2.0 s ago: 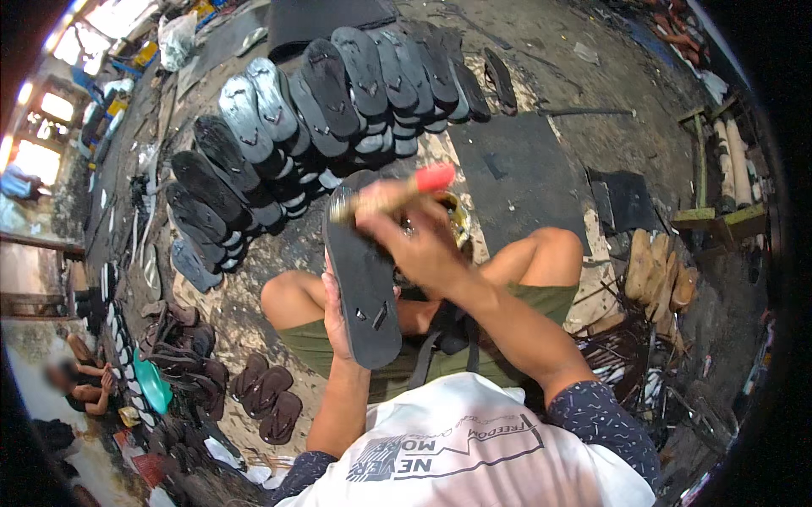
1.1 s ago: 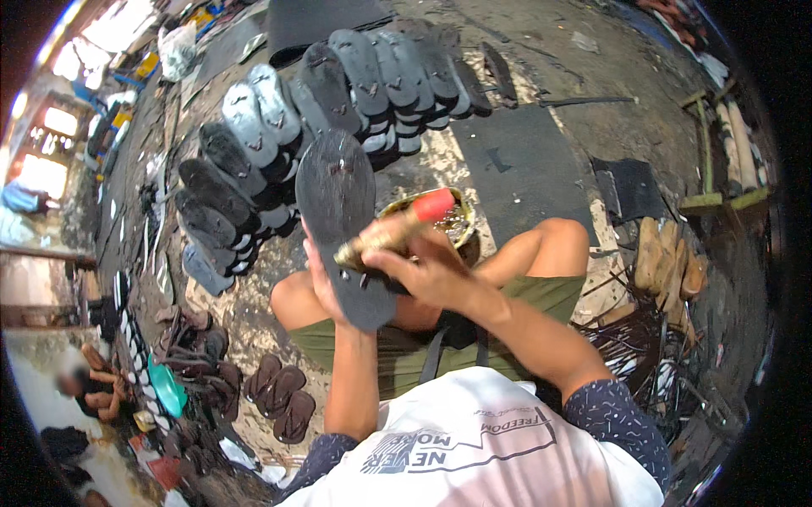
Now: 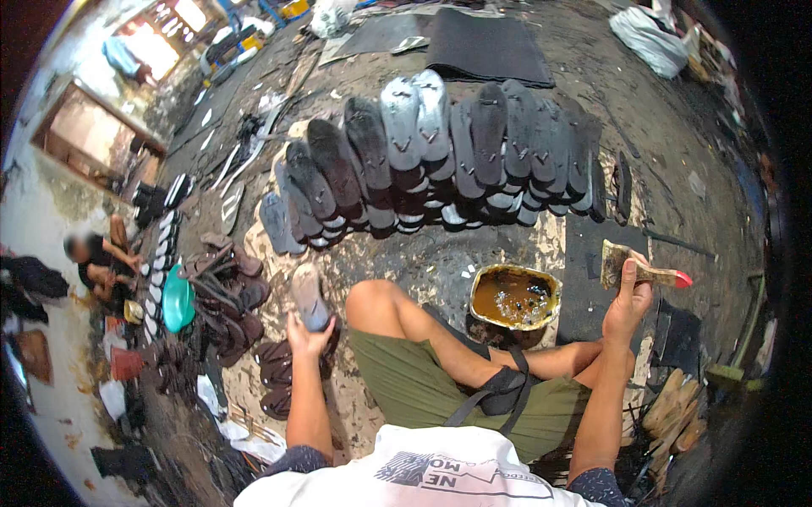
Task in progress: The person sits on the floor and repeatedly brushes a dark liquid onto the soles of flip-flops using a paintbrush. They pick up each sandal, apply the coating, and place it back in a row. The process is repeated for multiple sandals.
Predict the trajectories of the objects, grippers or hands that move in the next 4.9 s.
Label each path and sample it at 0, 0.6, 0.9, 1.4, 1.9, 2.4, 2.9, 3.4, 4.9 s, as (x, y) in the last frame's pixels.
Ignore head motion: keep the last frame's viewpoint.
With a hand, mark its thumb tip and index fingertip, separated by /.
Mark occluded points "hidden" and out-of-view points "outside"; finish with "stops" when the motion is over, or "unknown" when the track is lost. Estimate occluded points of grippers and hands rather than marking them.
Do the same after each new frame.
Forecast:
paintbrush with red-tipped handle: (644, 270) (639, 276) (641, 275) (635, 270) (644, 251) (621, 250) (546, 276) (580, 247) (463, 258)
brown flip-flop with black sole: (308, 295) (545, 143) (602, 131) stops
brown flip-flop with black sole: (279, 374) (279, 374) (279, 374) (279, 374) (279, 374) (296, 363) (367, 327) (469, 316) (453, 274)
left hand: (287, 309)/(308, 301) (528, 170)/(527, 164) (595, 141)/(595, 141) (565, 170)/(564, 185) (266, 365)/(264, 378) (299, 354)/(298, 366) (359, 344)/(354, 323) (425, 307)/(445, 280) (409, 267)/(424, 238)
right hand: (632, 261)/(630, 250) (634, 265)/(629, 262) (636, 263)/(631, 261) (631, 259)/(627, 258) (630, 243)/(631, 240) (606, 253)/(604, 244) (536, 285)/(540, 276) (553, 251)/(546, 245) (446, 286)/(455, 267)

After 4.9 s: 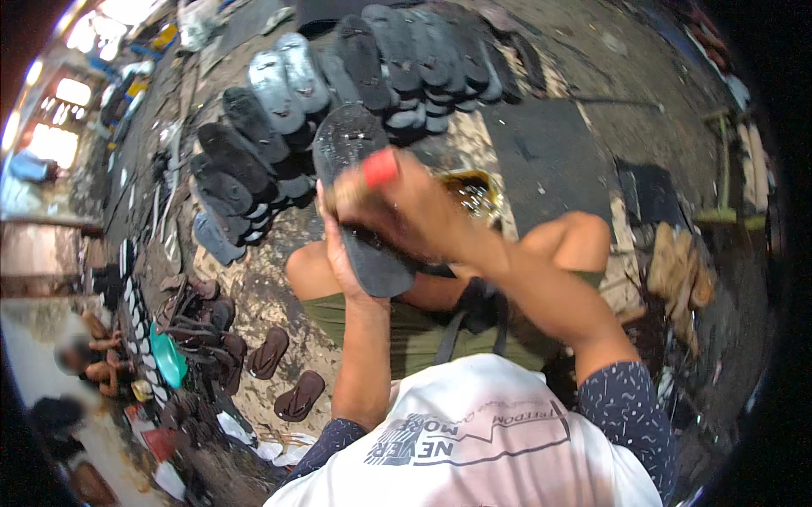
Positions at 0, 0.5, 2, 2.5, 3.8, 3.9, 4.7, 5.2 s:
paintbrush with red-tipped handle: (359, 181) (579, 125) (603, 134) (585, 107) (595, 120) (549, 106) (490, 113) (431, 254)
brown flip-flop with black sole: (362, 203) (256, 270) (508, 49) stops
brown flip-flop with black sole: (268, 352) (268, 352) (268, 352) (268, 352) (298, 251) (355, 226) (400, 237) (374, 181)
left hand: (319, 215)/(326, 181) (250, 301)/(265, 282) (507, 93)/(505, 91) (218, 363)/(235, 352) (273, 268)/(284, 236) (322, 238)/(336, 208) (363, 255)/(362, 209) (335, 195)/(335, 162)
right hand: (354, 216)/(354, 194) (557, 119)/(556, 115) (594, 128)/(595, 123) (566, 106)/(571, 103) (581, 113)/(577, 105) (535, 101)/(531, 95) (466, 123)/(458, 114) (408, 280)/(404, 258)

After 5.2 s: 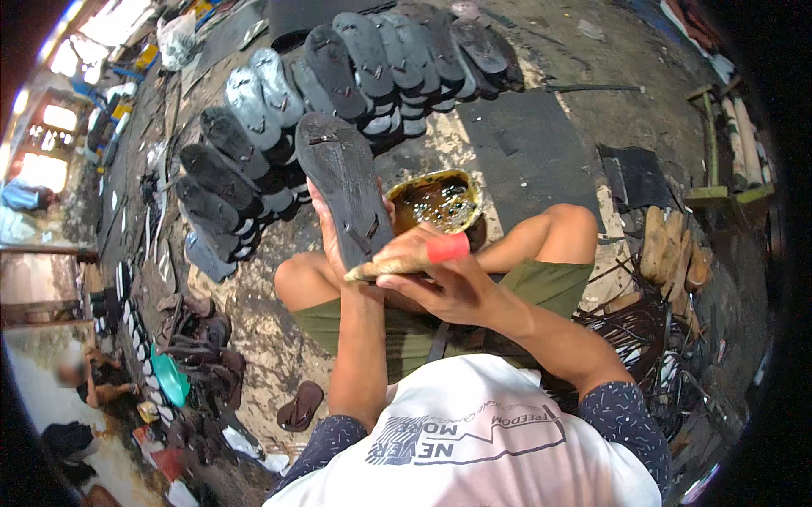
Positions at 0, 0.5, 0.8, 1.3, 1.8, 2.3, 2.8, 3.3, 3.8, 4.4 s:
paintbrush with red-tipped handle: (406, 260) (419, 258) (538, 167) (545, 107) (469, 157) (492, 174) (390, 242) (441, 134) (410, 288) (387, 232)
brown flip-flop with black sole: (346, 193) (347, 184) (290, 83) (298, 88) stops
brown flip-flop with black sole: (299, 406) (299, 406) (299, 406) (299, 406) (272, 388) (271, 306) (359, 242) (365, 257) (306, 211) (247, 242)
left hand: (311, 210)/(310, 177) (315, 192)/(341, 171) (274, 133)/(295, 120) (254, 425)/(270, 413) (275, 392)/(264, 386) (275, 314)/(260, 298) (325, 253)/(344, 220) (330, 273)/(346, 236) (275, 225)/(274, 194) (230, 255)/(270, 223)
right hand: (386, 287)/(380, 266) (405, 289)/(398, 272) (510, 180)/(509, 166) (531, 112)/(537, 115) (451, 173)/(449, 165) (497, 179)/(496, 170) (375, 267)/(370, 254) (413, 154)/(409, 141) (379, 324)/(371, 299) (350, 266)/(337, 243)

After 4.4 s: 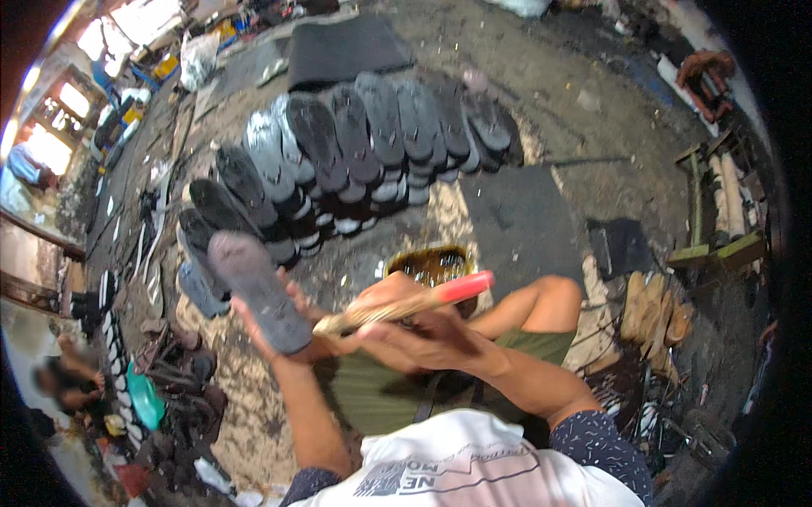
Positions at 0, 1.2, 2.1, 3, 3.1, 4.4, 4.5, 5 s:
paintbrush with red-tipped handle: (403, 305) (519, 215) (581, 172) (544, 186) (538, 189) (476, 235) (497, 253) (435, 292)
brown flip-flop with black sole: (259, 292) (259, 383) (197, 296) stops
brown flip-flop with black sole: hidden hidden hidden (240, 384) (240, 384) (275, 339) (296, 324) (394, 291)
left hand: (237, 299)/(281, 275) (265, 404)/(274, 392) (198, 354)/(165, 362) (329, 420)/(297, 409) (319, 414)/(290, 410) (260, 355)/(261, 325) (271, 341)/(277, 308) (360, 304)/(370, 269)
right hand: (367, 333)/(358, 311) (503, 216)/(499, 212) (558, 173)/(562, 170) (533, 186)/(536, 182) (528, 189)/(529, 185) (465, 257)/(467, 245) (505, 256)/(509, 246) (414, 304)/(412, 285)

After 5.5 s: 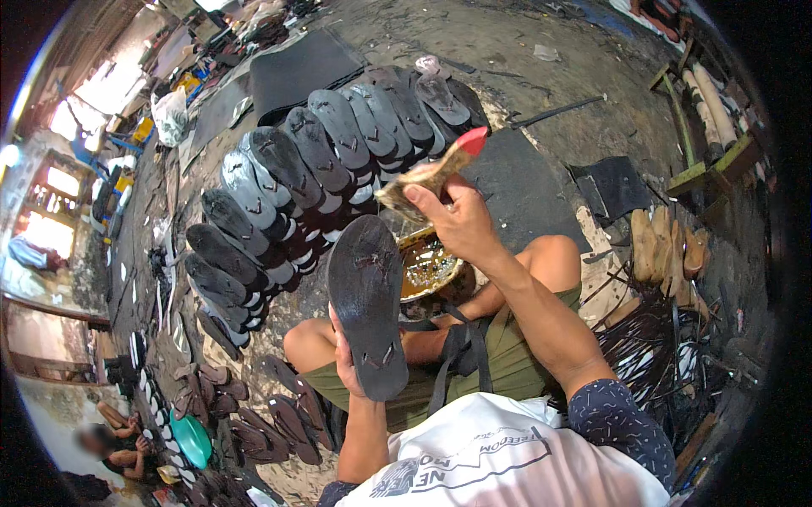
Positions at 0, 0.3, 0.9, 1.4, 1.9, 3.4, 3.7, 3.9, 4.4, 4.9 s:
paintbrush with red-tipped handle: (431, 175) (383, 281) (386, 314) (491, 216) (497, 181) (489, 183) (494, 189) (488, 195) (439, 224) (370, 207)
brown flip-flop with black sole: (369, 307) (339, 268) (343, 266) (245, 179) (255, 168) stops
brown flip-flop with black sole: (293, 428) (293, 428) (293, 428) (293, 428) (293, 423) (244, 407) (265, 378) (290, 351) (295, 356) (365, 308)
left hand: (336, 334)/(330, 298) (304, 295)/(304, 261) (315, 285)/(327, 252) (230, 217)/(249, 195) (316, 421)/(291, 424) (281, 403)/(252, 418) (288, 383)/(279, 374) (323, 373)/(291, 363) (316, 378)/(297, 365) (330, 315)/(358, 289)
right hand: (402, 201)/(399, 191) (370, 305)/(365, 291) (374, 335)/(367, 318) (479, 227)/(482, 215) (487, 182)/(488, 177) (478, 192)/(478, 193) (482, 197)/(480, 192) (470, 208)/(467, 199) (433, 244)/(430, 233) (362, 234)/(362, 223)

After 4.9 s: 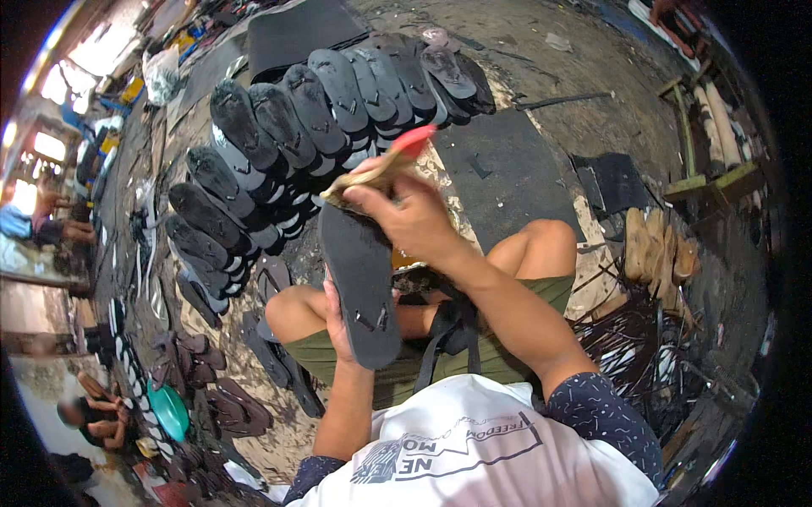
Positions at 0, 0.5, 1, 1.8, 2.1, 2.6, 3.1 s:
paintbrush with red-tipped handle: (378, 169) (412, 178) (376, 275) (410, 248) (462, 173) (468, 145) (517, 155)
brown flip-flop with black sole: (360, 279) (355, 279) (316, 257) (225, 293) (224, 372) (195, 295) (199, 293)
left hand: (319, 284)/(351, 257) (312, 304)/(332, 271) (281, 275)/(314, 241) (214, 310)/(233, 274) (228, 394)/(234, 377) (211, 321)/(210, 320) (243, 339)/(238, 342)
right hand: (367, 197)/(366, 186) (388, 186)/(386, 174) (360, 303)/(355, 289) (375, 292)/(374, 272) (439, 181)/(437, 171) (450, 153)/(451, 146) (503, 156)/(500, 149)

